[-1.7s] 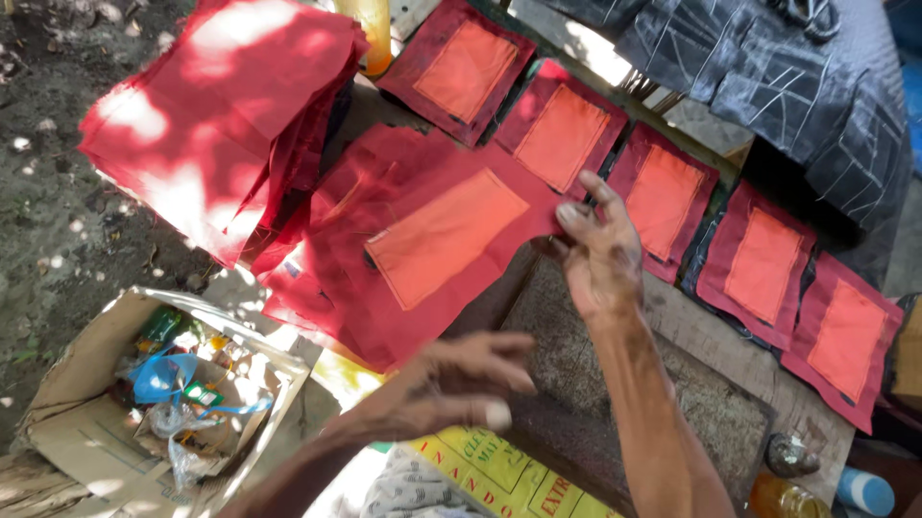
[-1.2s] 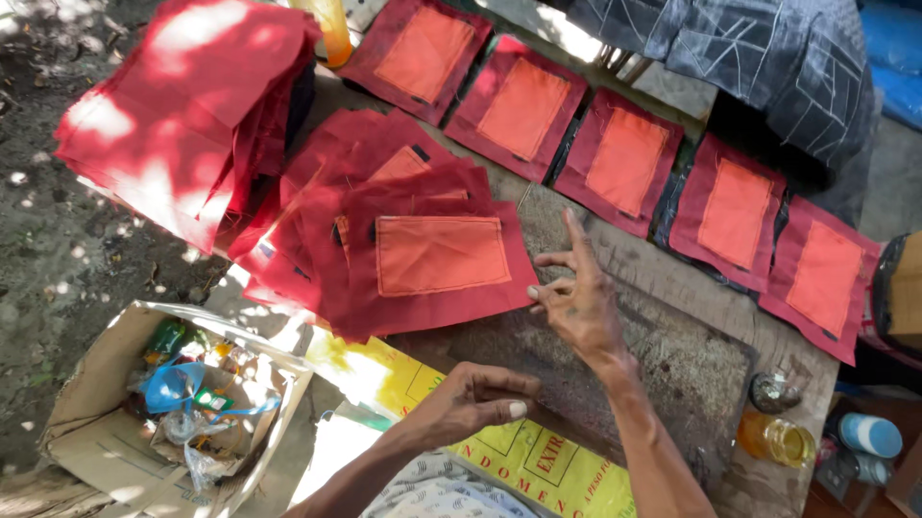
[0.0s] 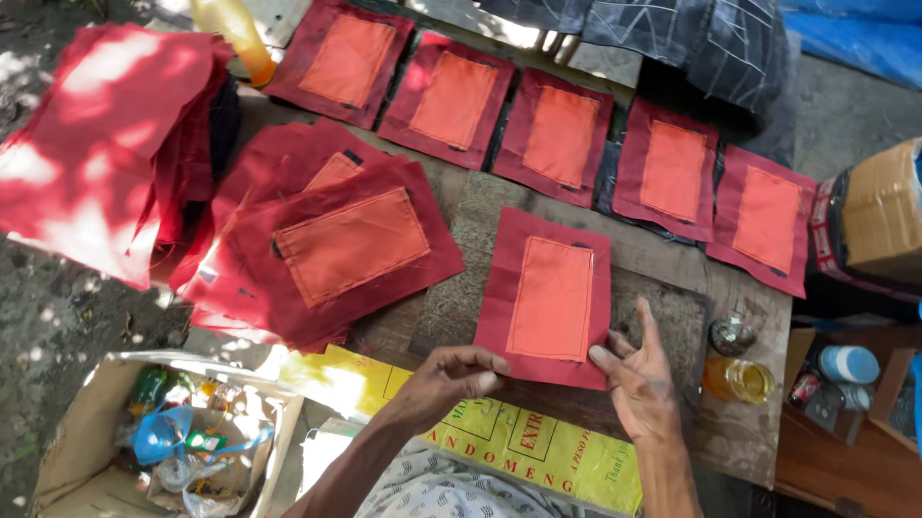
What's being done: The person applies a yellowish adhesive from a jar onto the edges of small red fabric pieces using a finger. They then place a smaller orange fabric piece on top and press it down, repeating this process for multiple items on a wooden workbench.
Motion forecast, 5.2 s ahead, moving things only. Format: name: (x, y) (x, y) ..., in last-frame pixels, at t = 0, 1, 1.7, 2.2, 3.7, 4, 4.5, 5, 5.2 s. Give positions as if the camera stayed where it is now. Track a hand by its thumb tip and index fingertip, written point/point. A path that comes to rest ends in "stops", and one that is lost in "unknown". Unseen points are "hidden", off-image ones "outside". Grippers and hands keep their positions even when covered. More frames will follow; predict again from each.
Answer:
red fabric piece with orange patch: (552, 298) (652, 332) (656, 331) (662, 326) (663, 319) stops
left hand: (493, 383)/(507, 368) (623, 347)/(643, 296) (626, 346)/(641, 296) (622, 365)/(637, 294) (613, 330)/(635, 284) (614, 330)/(636, 282) (636, 300)/(648, 273) (643, 252)/(674, 260) (657, 252)/(674, 256)
right hand: (598, 358)/(640, 301) (759, 420)/(746, 380) (782, 417)/(768, 376) (790, 438)/(774, 393) (618, 430)/(656, 380) (584, 434)/(613, 368) (637, 457)/(677, 393) (613, 439)/(650, 371) (565, 427)/(590, 355)

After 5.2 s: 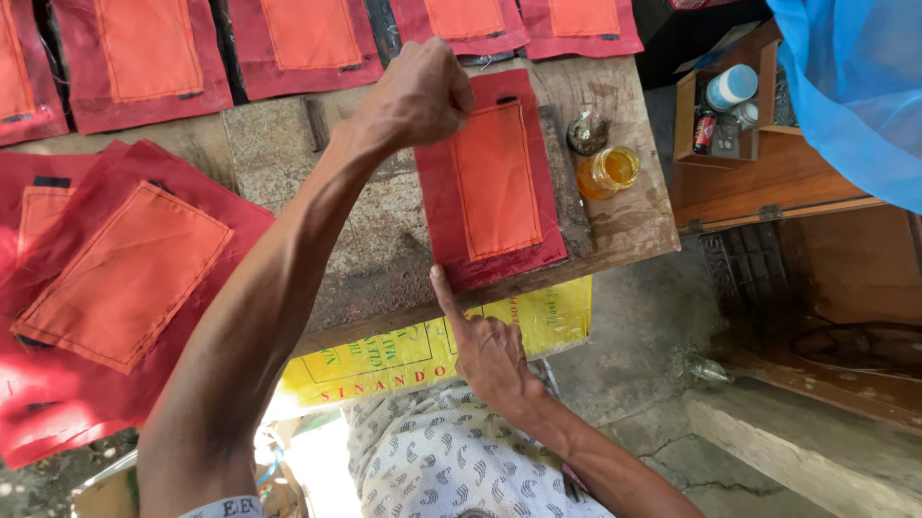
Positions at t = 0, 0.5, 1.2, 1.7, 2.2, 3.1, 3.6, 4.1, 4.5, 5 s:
red fabric piece with orange patch: (494, 180) (462, 193) (498, 212) (484, 216) stops
left hand: (442, 118)/(464, 110) (416, 155)/(450, 161) (454, 254)/(443, 187) (440, 277)/(427, 187) (432, 285)/(428, 192) (409, 253)/(407, 186) (407, 245)/(408, 187) (409, 244)/(411, 186) (419, 208)/(432, 181) (447, 192)/(472, 179)
right hand: (471, 342)/(447, 268) (636, 227)/(614, 194) (662, 219)/(635, 175) (653, 276)/(653, 216) (542, 328)/(555, 251) (503, 322)/(507, 248) (511, 324)/(503, 246) (555, 310)/(549, 235) (580, 308)/(559, 239) (669, 214)/(639, 187)

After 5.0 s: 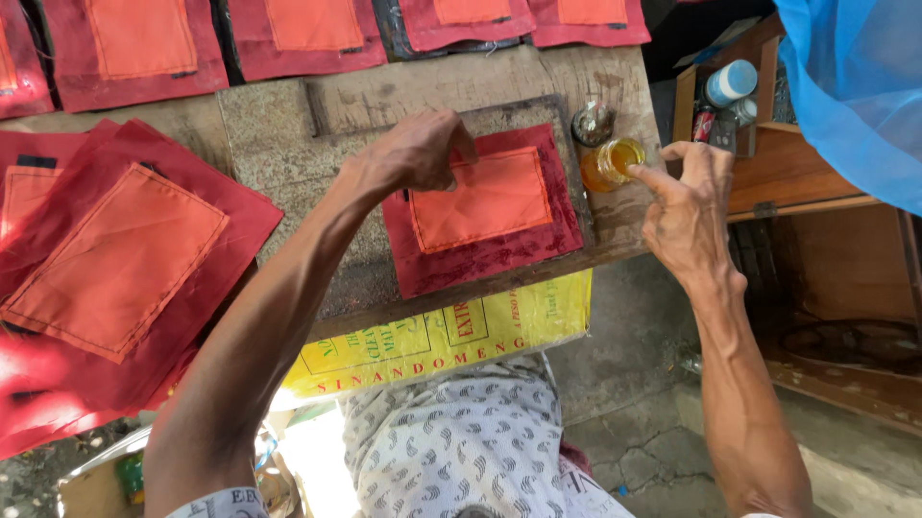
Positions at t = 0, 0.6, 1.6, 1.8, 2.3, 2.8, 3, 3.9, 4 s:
red fabric piece with orange patch: (480, 200) (478, 200) (482, 205) (483, 200) (474, 204) (477, 200) (476, 199) (451, 90) (438, 80)
left hand: (445, 180)/(470, 167) (442, 174)/(444, 180) (446, 173)/(469, 175) (444, 168)/(452, 174) (439, 171)/(458, 174) (440, 167)/(472, 167) (439, 167)/(451, 173) (407, 90)/(438, 56) (414, 84)/(423, 22)
right hand: (669, 204)/(639, 177) (528, 305)/(541, 228) (500, 334)/(461, 267) (495, 333)/(458, 263) (553, 303)/(532, 237) (609, 307)/(575, 261) (586, 297)/(581, 227) (670, 201)/(637, 162) (664, 195)/(628, 162)

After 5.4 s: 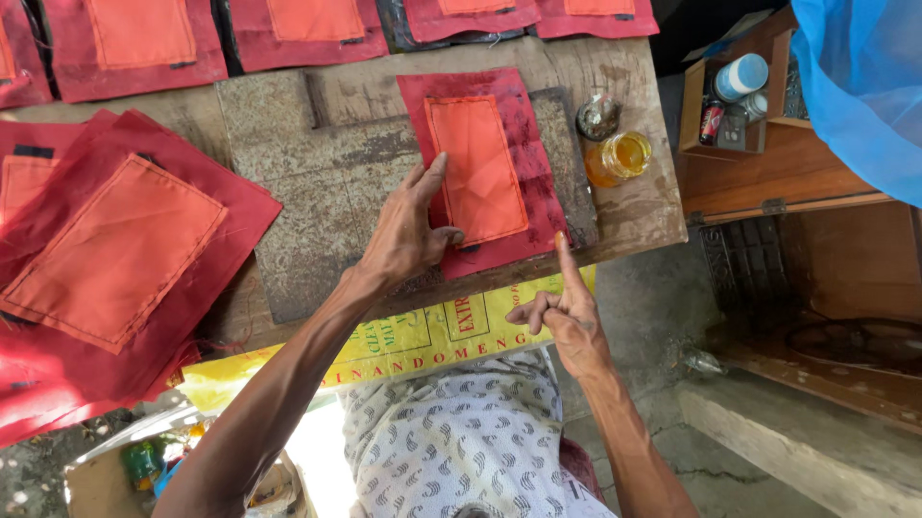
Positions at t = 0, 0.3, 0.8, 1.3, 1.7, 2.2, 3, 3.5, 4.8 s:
red fabric piece with orange patch: (477, 170) (476, 168) (477, 170) (474, 172) (474, 175) (476, 168) (482, 179) (486, 175) (477, 206)
left hand: (460, 239)/(438, 150) (449, 224)/(441, 158) (439, 215)/(439, 156) (436, 215)/(433, 156) (438, 214)/(436, 153) (441, 212)/(441, 151) (436, 120)/(439, 35) (430, 113)/(455, 39) (442, 245)/(421, 173)
right hand: (540, 313)/(558, 236) (490, 333)/(493, 247) (484, 329)/(468, 250) (597, 302)/(567, 238) (583, 293)/(546, 221) (543, 317)/(508, 251) (477, 335)/(455, 263) (494, 329)/(470, 253) (668, 203)/(640, 159)

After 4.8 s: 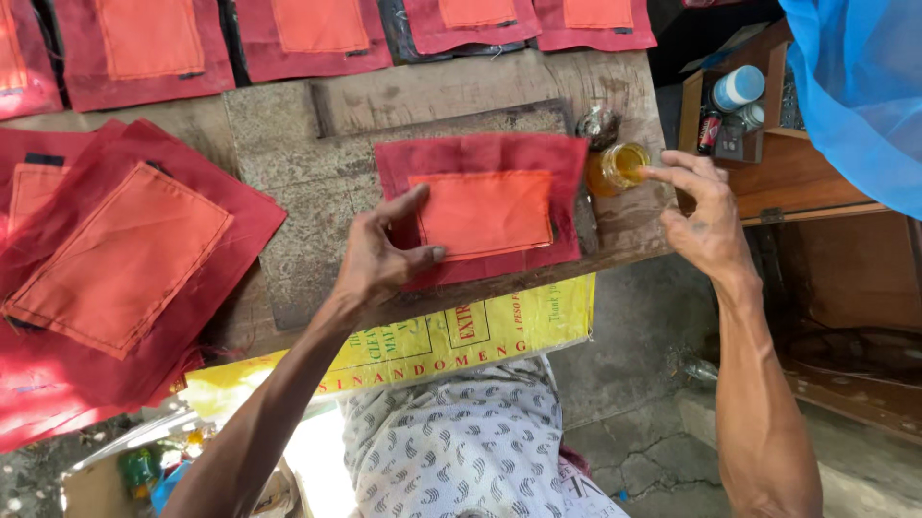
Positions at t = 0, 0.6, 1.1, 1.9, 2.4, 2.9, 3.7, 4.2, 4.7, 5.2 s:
left hand: (447, 250)/(427, 179) (437, 260)/(415, 188) (416, 242)/(404, 193) (407, 234)/(397, 190) (404, 233)/(395, 188) (404, 234)/(394, 191) (403, 230)/(371, 165) stops
right hand: (671, 212)/(644, 169) (544, 330)/(555, 252) (457, 352)/(440, 290) (451, 353)/(428, 278) (516, 331)/(496, 256) (622, 303)/(587, 249) (664, 234)/(637, 205) (629, 274)/(592, 254) (548, 325)/(553, 244) (442, 366)/(421, 275)

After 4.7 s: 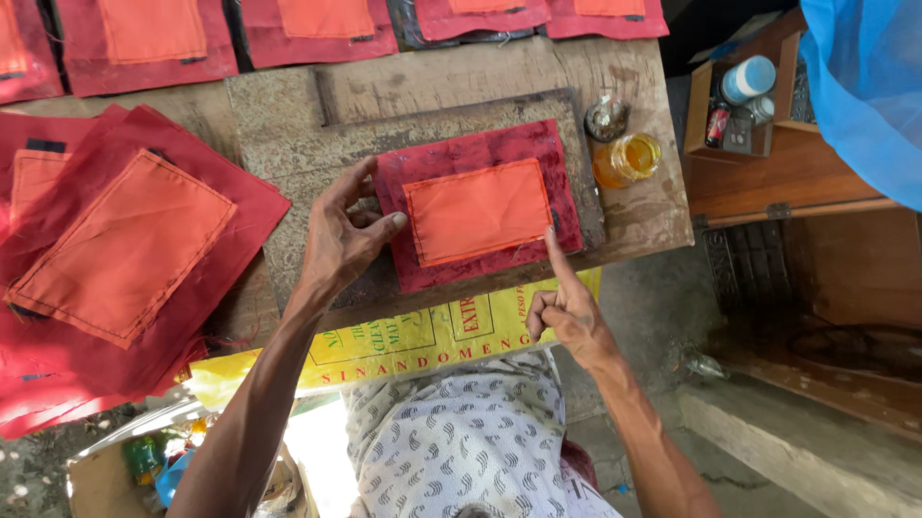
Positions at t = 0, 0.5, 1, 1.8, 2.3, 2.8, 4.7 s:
red fabric piece with orange patch: (477, 213) (486, 211) (484, 226) (377, 146) outside outside outside
red fabric piece with orange patch: (122, 248) (122, 248) (122, 248) (122, 248) (122, 248) hidden (99, 287)
left hand: (401, 217)/(372, 154) (406, 217)/(373, 151) (449, 203)/(462, 134) (367, 135)/(368, 86) outside outside (102, 288)/(98, 289)
right hand: (548, 316)/(554, 234) (441, 356)/(421, 263) (548, 304)/(531, 276) (503, 145)/(467, 141) outside outside outside

